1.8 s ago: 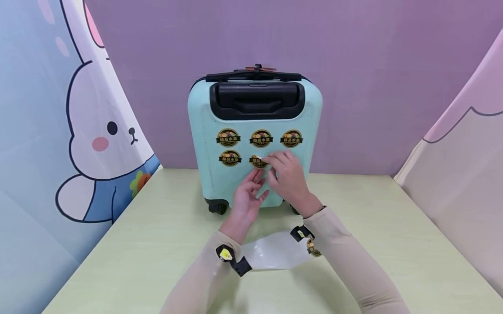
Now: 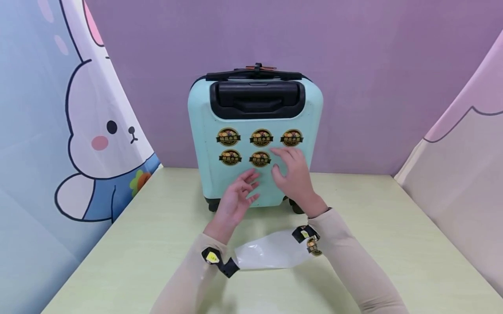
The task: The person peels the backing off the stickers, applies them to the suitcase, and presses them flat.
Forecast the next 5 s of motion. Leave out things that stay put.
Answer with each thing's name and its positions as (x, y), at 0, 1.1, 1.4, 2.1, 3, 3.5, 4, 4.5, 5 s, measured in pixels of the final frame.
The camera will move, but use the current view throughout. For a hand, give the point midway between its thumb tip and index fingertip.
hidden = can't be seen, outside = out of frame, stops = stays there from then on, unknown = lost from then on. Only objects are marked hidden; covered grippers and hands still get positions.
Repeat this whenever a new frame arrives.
left hand: (252, 178) (226, 168) (225, 168) (224, 168) (230, 175) (251, 190) (272, 206) (283, 216) (291, 225)
right hand: (271, 157) (263, 151) (251, 155) (263, 152) (282, 168) (292, 183) (300, 203) (311, 217) (319, 224)

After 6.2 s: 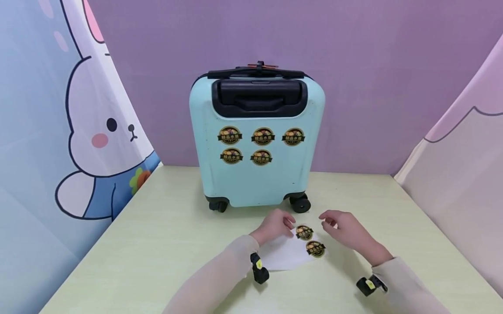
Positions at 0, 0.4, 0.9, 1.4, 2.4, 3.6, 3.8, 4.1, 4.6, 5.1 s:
white sticker backing sheet: (285, 251) (288, 249) (291, 247) (298, 241) (297, 240) (292, 233) stops
round black and gold sticker: (304, 232) (307, 222) (310, 207) (312, 195) (306, 193) stops
left hand: (293, 230) (297, 222) (299, 210) (299, 201) (295, 200) (292, 199) (292, 199) (290, 198) stops
right hand: (320, 222) (313, 222) (309, 216) (308, 207) (302, 203) (297, 197) (298, 197) (297, 198) (299, 200) (303, 200)

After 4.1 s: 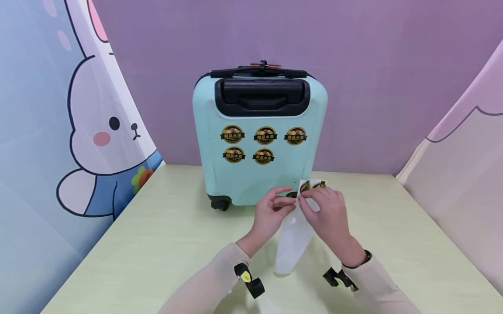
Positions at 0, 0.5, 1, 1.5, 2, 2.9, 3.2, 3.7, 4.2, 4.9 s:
white sticker backing sheet: (296, 231) (297, 230) (296, 230) (294, 229) (292, 228) (288, 227) (288, 230) (290, 243) (281, 248) (273, 245)
round black and gold sticker: (305, 187) (305, 188) (307, 189) (308, 191) (309, 193) (311, 196) (314, 198) (314, 198) (311, 201) (305, 202)
left hand: (292, 197) (290, 197) (289, 198) (287, 198) (285, 197) (282, 196) (281, 197) (283, 212) (279, 218) (271, 207)
right hand: (299, 197) (301, 198) (305, 199) (308, 198) (310, 198) (319, 201) (322, 202) (322, 202) (319, 204) (313, 207)

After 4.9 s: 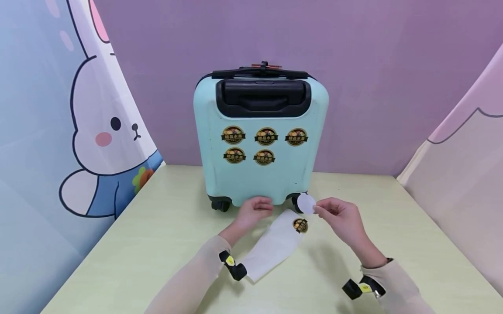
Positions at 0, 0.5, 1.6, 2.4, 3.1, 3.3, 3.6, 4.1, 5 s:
round black and gold sticker: (306, 203) (301, 205) (296, 202) (293, 206) (298, 215) (296, 213) (294, 209) (293, 201) (287, 192)
left hand: (272, 207) (278, 204) (292, 214) (286, 216) (287, 223) (286, 221) (284, 217) (282, 209) (276, 197)
right hand: (313, 208) (309, 209) (303, 209) (299, 216) (302, 227) (305, 228) (306, 223) (306, 209) (300, 197)

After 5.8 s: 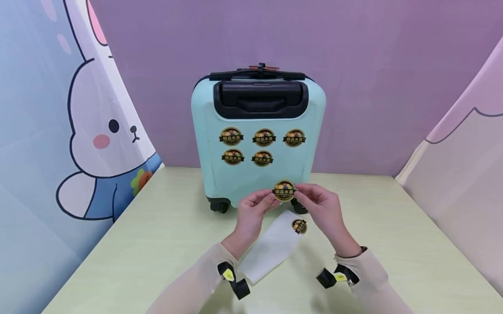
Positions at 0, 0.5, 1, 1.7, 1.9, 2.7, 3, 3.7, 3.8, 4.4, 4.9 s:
round black and gold sticker: (284, 191) (283, 189) (285, 183) (288, 171) (289, 168) (290, 160) stops
left hand: (271, 194) (271, 193) (274, 187) (277, 176) (279, 173) (281, 168) stops
right hand: (294, 190) (294, 190) (295, 184) (297, 171) (298, 168) (299, 162) (297, 162) (296, 164) stops

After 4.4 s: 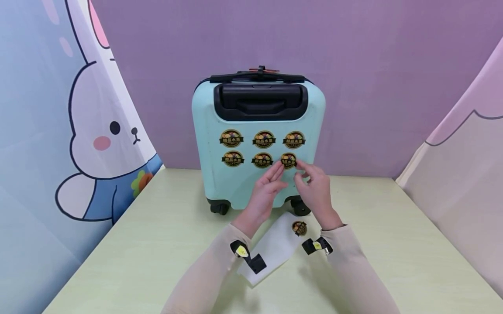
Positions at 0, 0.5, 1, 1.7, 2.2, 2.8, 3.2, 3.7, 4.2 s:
left hand: (283, 172) (282, 172) (283, 173) (278, 174) (277, 177) (271, 175) (267, 176) stops
right hand: (296, 166) (294, 168) (296, 169) (308, 168) (313, 163) (297, 151) (292, 150) (281, 158) (278, 169)

